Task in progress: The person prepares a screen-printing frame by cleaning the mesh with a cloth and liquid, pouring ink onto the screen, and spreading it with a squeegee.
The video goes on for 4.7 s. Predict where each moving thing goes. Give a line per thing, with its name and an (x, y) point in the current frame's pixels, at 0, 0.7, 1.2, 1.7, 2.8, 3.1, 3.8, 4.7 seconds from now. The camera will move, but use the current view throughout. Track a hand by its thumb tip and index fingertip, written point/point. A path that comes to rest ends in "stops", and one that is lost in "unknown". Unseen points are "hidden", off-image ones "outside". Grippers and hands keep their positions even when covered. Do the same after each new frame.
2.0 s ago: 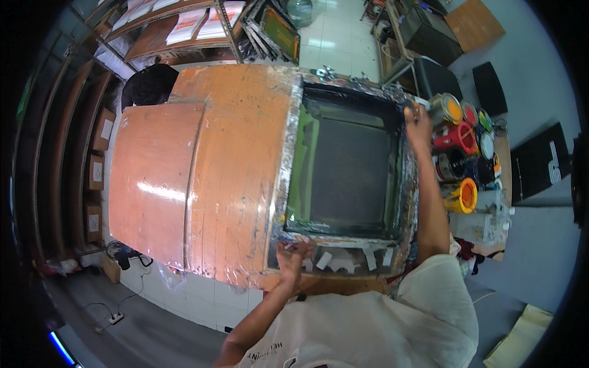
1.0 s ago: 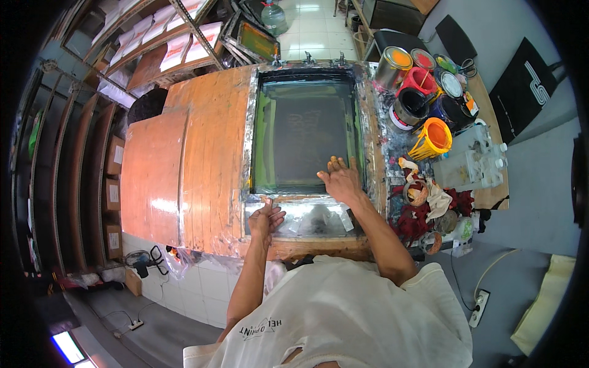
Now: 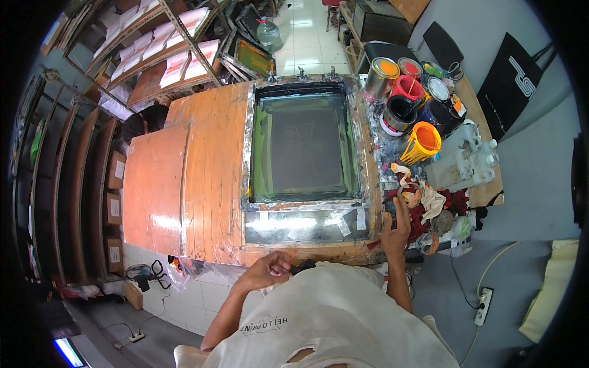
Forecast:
screen-printing frame with green mesh: (305, 144) (305, 144) (305, 144) (305, 144) (282, 101) (281, 98) (303, 147) (304, 148)
left hand: (288, 271)/(287, 259) (281, 280)/(280, 275) (294, 280)/(292, 277) (309, 260)/(306, 260) (241, 154)/(244, 141) (299, 213)/(290, 195) (270, 213)/(274, 220) (272, 214)/(276, 221)
right hand: (387, 216)/(395, 199) (361, 272)/(354, 226) (350, 277)/(337, 240) (349, 257)/(347, 221) (360, 109)/(356, 94) (353, 104)/(356, 86) (331, 215)/(335, 199) (327, 216)/(328, 203)

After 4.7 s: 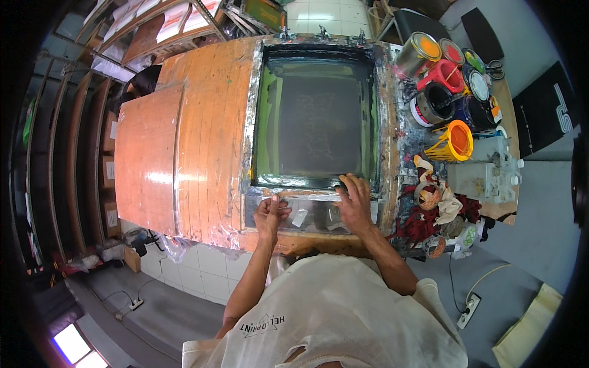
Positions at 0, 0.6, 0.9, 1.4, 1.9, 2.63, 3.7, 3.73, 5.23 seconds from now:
translucent plastic solvent jug: (469, 180) (469, 180) (469, 180) (474, 180) (470, 172) (393, 86) (411, 107) (415, 108) (484, 172)
left hand: (275, 195)/(279, 202) (272, 197)/(275, 204) (268, 196)/(271, 203) (268, 194)/(272, 198) (271, 197)/(279, 196) (268, 204)/(279, 200) (267, 199)/(279, 195) (266, 199)/(279, 195) (261, 201)/(273, 199)
right hand: (336, 204)/(339, 190) (336, 200)/(342, 180) (407, 166)/(418, 154) (463, 184)/(489, 192) (473, 170)/(500, 169) (359, 73)/(367, 59) (407, 95)/(435, 81) (413, 100)/(443, 88) (417, 115)/(444, 86)

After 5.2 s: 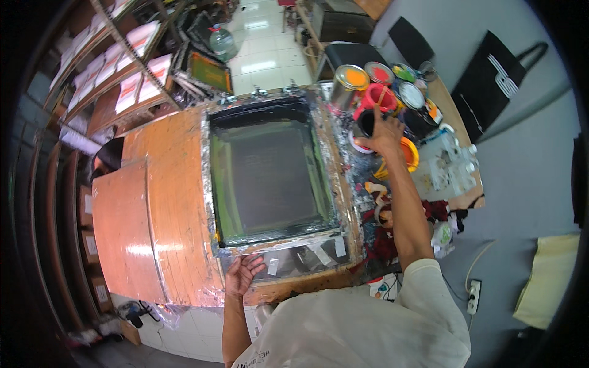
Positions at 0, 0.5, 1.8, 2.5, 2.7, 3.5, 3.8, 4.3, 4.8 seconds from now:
screen-printing frame with green mesh: (271, 175) (268, 173) (262, 176) stops
black ink can with white label: (366, 129) (358, 129) (270, 101) (280, 98) (283, 101) (266, 101) (266, 101) (271, 100) (277, 97)
left hand: (236, 258)/(247, 255) (234, 259)/(249, 254) (234, 259)/(262, 256) stops
right hand: (358, 145)/(378, 109) (347, 136)/(379, 110) (278, 117)/(265, 79) (276, 106)/(289, 63) (279, 109)/(293, 66) (275, 116)/(259, 79) (274, 116)/(257, 80) (279, 115)/(262, 80) (285, 112)/(268, 79)

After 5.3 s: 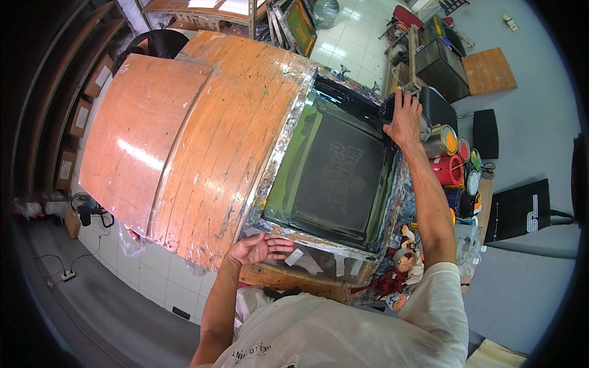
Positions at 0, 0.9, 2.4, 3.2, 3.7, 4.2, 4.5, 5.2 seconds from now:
screen-printing frame with green mesh: (334, 166) (334, 165) (341, 170) (348, 176) (340, 176) (352, 181) (346, 179) (341, 191)
black ink can with white label: (397, 110) (400, 112) (406, 130) (437, 184) stops
roll of brown tape: (405, 259) (405, 259) hidden hidden (416, 265) (391, 255) (383, 258) hidden
right hand: (389, 125)/(400, 89) (392, 126)/(404, 89) (411, 129)/(446, 129) (422, 176)/(446, 187) (399, 264)/(408, 262) (378, 265)/(383, 258) (369, 269)/(373, 261) (283, 315)/(287, 310)

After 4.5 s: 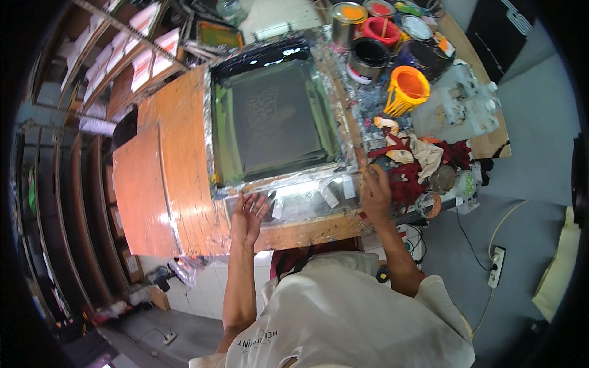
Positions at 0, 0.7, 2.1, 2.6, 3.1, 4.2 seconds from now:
left hand: (238, 194)/(250, 196) (279, 305)/(275, 304) (205, 222)/(190, 208) unknown
right hand: (366, 184)/(363, 174) (342, 275)/(345, 268) (279, 187)/(279, 181) (232, 155)/(233, 145) (240, 149)/(241, 138) (313, 273)/(310, 262)

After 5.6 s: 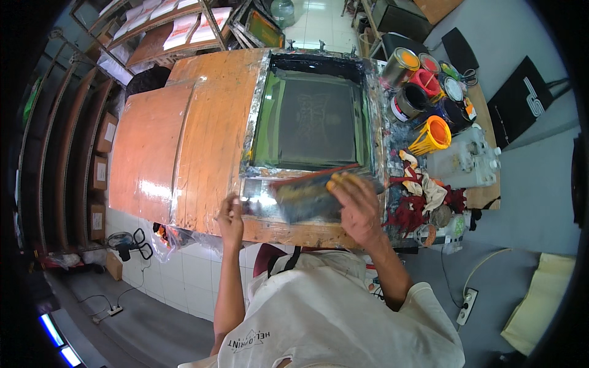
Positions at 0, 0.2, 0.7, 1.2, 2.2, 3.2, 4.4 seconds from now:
wooden squeegee with red blade: (322, 193) (332, 154) (319, 139) (321, 139) (319, 180) (303, 184) (286, 188)
left hand: (236, 201)/(237, 199) (224, 197)/(208, 194) (225, 198)/(208, 196) (225, 200)/(206, 198) (262, 194)/(270, 179) (243, 195)/(252, 182) (269, 217)/(248, 157)
right hand: (344, 204)/(332, 185) (346, 165)/(336, 146) (323, 155)/(316, 133) (320, 154)/(315, 139) (308, 202)/(305, 196) (292, 213)/(288, 206) (295, 215)/(301, 208)

